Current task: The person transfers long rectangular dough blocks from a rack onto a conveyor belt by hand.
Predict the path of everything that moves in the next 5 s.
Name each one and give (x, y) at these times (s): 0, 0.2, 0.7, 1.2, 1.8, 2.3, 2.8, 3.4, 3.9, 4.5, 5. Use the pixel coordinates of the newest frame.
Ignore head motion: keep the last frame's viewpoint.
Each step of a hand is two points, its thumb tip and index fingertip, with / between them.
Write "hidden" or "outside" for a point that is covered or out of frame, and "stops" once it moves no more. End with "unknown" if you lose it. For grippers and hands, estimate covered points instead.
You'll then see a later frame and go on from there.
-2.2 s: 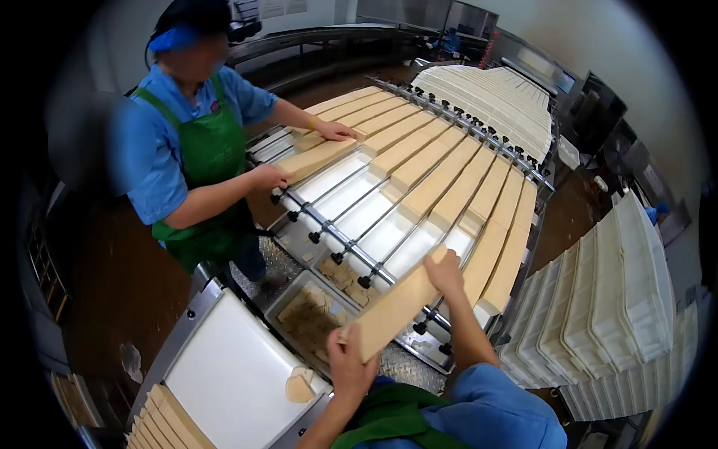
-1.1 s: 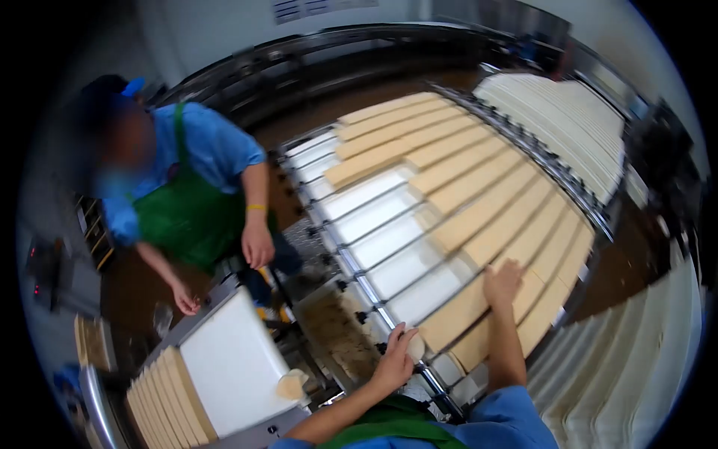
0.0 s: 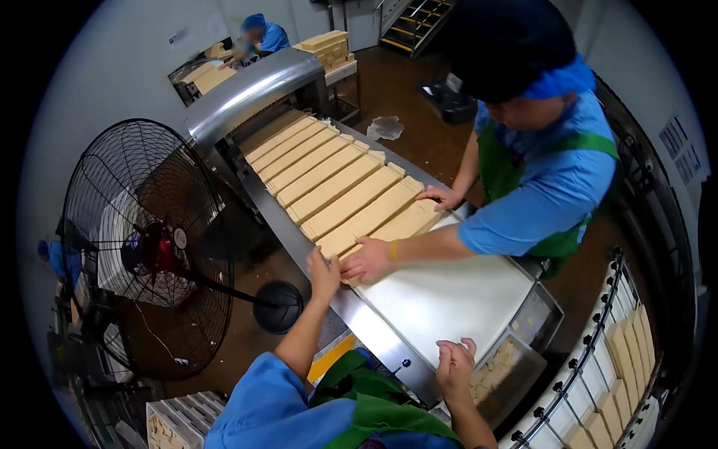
long rectangular dough block: (370, 216) (375, 217) (379, 216) (407, 239) (546, 378) (585, 392) (588, 404) (601, 420) (601, 407) stops
small square dough piece: hidden hidden (397, 321) (397, 321) (397, 321) (397, 321) (397, 321) (397, 321) (397, 321) (460, 364) hidden
left hand: (335, 258)/(321, 246) (340, 252)/(318, 234) (359, 255)/(337, 233) (372, 276)/(362, 248) (501, 370)/(522, 343) (567, 381)/(589, 363) (566, 385)/(585, 373) (540, 374)/(554, 357) (466, 377)/(474, 360) (467, 379)/(468, 349) (347, 260)/(334, 245)
right hand: (442, 346)/(439, 342) (407, 292)/(406, 291) (392, 197)/(413, 183) (431, 218)/(457, 218) (568, 386)/(572, 402) (595, 405)/(588, 411) (596, 414)/(597, 417) (578, 384)/(579, 381) (570, 388)/(576, 381) (495, 383)/(500, 373) (405, 320)/(407, 318)

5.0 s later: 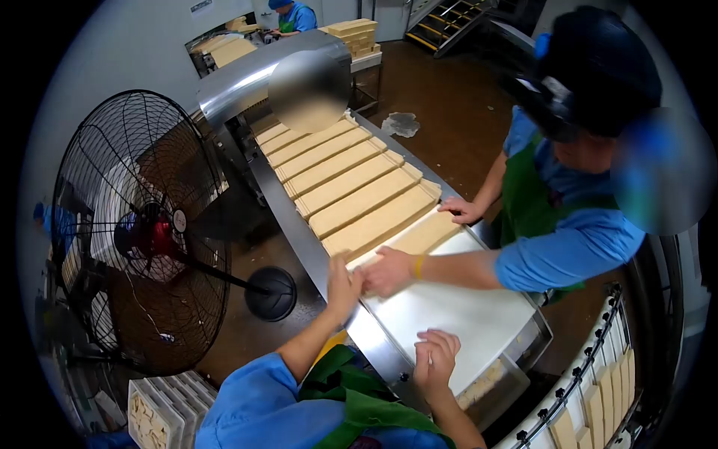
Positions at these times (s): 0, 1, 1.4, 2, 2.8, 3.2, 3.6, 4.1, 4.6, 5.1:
long rectangular dough block: (379, 223) (388, 225) (468, 297) (541, 438) outside outside outside outside hidden hidden
left hand: (359, 271)/(348, 254) (355, 268)/(342, 238) (411, 316)/(405, 281) (504, 424)/(532, 403) outside outside outside/(536, 441) (485, 397)/(487, 390) (347, 258)/(329, 243) (361, 256)/(342, 228)
right hand: (417, 346)/(420, 345) (412, 201)/(438, 199) (484, 281)/(510, 294) (550, 442)/outside outside outside outside (526, 433)/(529, 434) (454, 377)/(454, 381) (399, 247)/(408, 233)

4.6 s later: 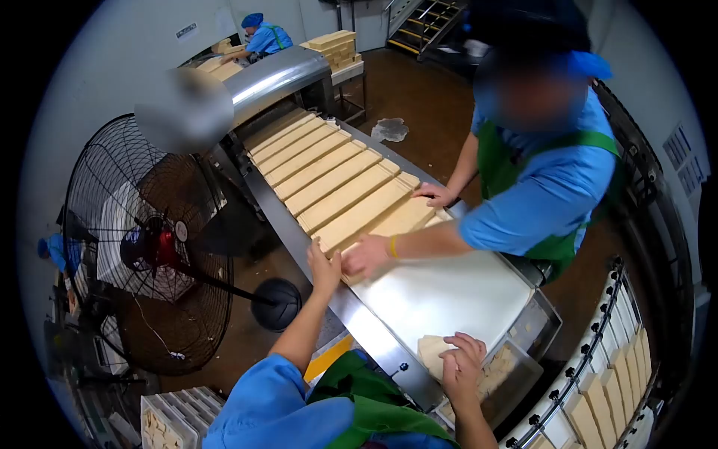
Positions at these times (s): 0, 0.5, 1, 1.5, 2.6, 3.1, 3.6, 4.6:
long rectangular dough block: (365, 213) (374, 205) (370, 207) (458, 287) (575, 425) (574, 439) (577, 445) outside
left hand: (337, 252)/(319, 239) (352, 251)/(332, 226) (354, 252)/(333, 228) (409, 310)/(402, 279) (545, 410)/(570, 389) (543, 425)/(566, 410) (548, 422)/(565, 417) (465, 397)/(473, 390)
right hand: (446, 354)/(446, 359) (384, 237)/(392, 224) (387, 182)/(409, 175) (481, 269)/(510, 280) (581, 426)/(573, 436) (576, 441)/(567, 444) (576, 444)/outside (533, 408)/(556, 398)

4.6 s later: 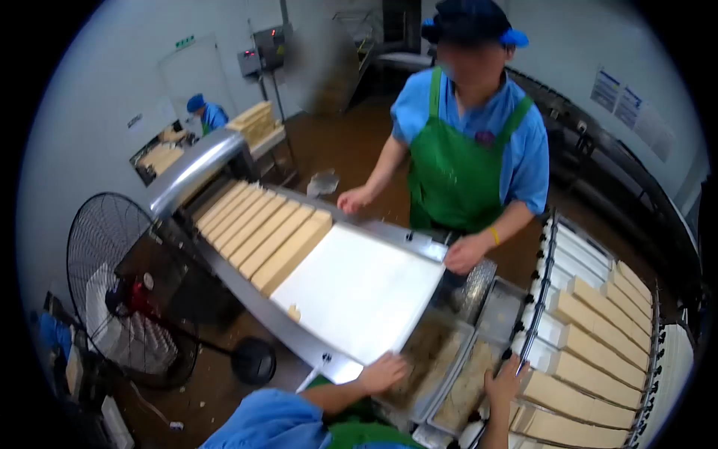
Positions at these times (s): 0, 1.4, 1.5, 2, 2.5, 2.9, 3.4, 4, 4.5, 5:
long rectangular dough block: (277, 241) (277, 241) (277, 241) (281, 236) (278, 232) (309, 244) (436, 335) outside outside outside
left hand: (397, 379)/(404, 371) (284, 297)/(269, 283) (270, 289)/(253, 276) (275, 281)/(258, 263) (278, 281)/(261, 266) (295, 290)/(286, 272) (385, 341)/(394, 312) outside outside unknown
right hand: (488, 375)/(514, 357) (482, 356)/(501, 346) (464, 349)/(480, 338) (328, 279)/(334, 269) (298, 216)/(314, 207) (338, 238)/(364, 233) (481, 345)/(508, 365) outside outside unknown

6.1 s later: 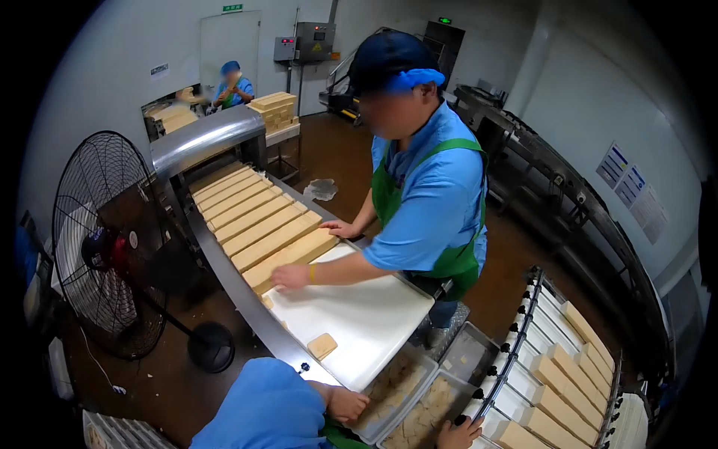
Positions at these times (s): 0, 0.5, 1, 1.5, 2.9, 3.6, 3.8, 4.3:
long rectangular dough block: (277, 240) (277, 240) (277, 240) (277, 240) (277, 240) (294, 260) (294, 265) (295, 273)

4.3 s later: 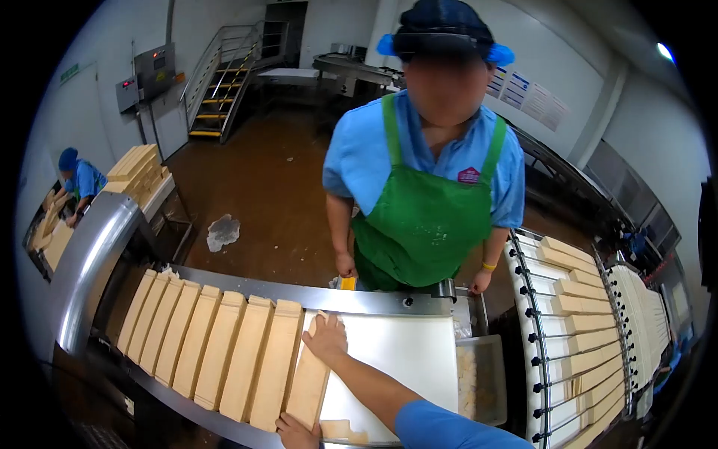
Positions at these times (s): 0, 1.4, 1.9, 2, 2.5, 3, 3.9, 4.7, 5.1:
long rectangular dough block: (311, 376) (566, 429) hidden hidden hidden hidden hidden hidden hidden
flat dough offcut: (340, 430) (340, 430) (340, 430) (340, 430) (402, 417) (419, 410) hidden hidden hidden
left hand: (318, 424)/(281, 413) (549, 444)/(535, 437) unknown
right hand: (306, 333)/(322, 318) (571, 415)/(568, 417) unknown

